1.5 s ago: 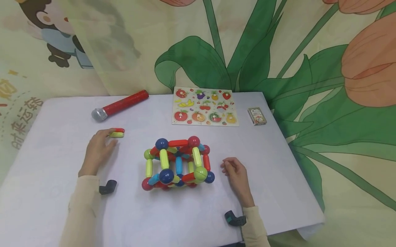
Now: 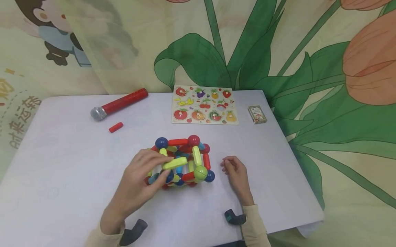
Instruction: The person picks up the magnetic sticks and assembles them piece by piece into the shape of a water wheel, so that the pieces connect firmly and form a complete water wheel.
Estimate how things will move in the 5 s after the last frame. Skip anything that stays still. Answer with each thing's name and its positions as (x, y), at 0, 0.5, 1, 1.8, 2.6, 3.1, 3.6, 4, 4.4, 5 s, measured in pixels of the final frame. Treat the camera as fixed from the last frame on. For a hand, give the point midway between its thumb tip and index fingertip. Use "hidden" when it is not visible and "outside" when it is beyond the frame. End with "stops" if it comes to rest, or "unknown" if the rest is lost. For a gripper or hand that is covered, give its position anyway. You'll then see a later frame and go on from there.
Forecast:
lime green magnetic stick: (175, 163) (183, 171) (180, 172) (179, 173) (179, 173) (179, 173) hidden hidden hidden hidden
red magnetic stick: (116, 127) (116, 127) (116, 127) (116, 127) (125, 130) (156, 151) (191, 175) (214, 172) (211, 174) (207, 175)
left hand: (168, 166) (178, 178) (176, 177) (109, 131) (118, 134) (149, 153) (189, 173) (204, 173) (205, 176) (199, 173)
right hand: (223, 161) (223, 161) (224, 161) (223, 161) (223, 161) (216, 156) (190, 169) (209, 171) (204, 173) (198, 174)

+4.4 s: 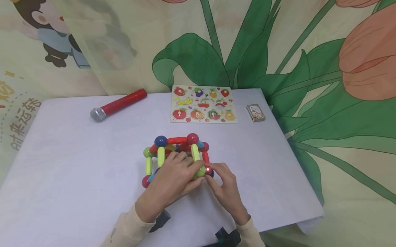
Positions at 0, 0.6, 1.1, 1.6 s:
left hand: (204, 174) (198, 171) (190, 173) (190, 174)
right hand: (203, 171) (198, 172) (197, 170) (190, 171)

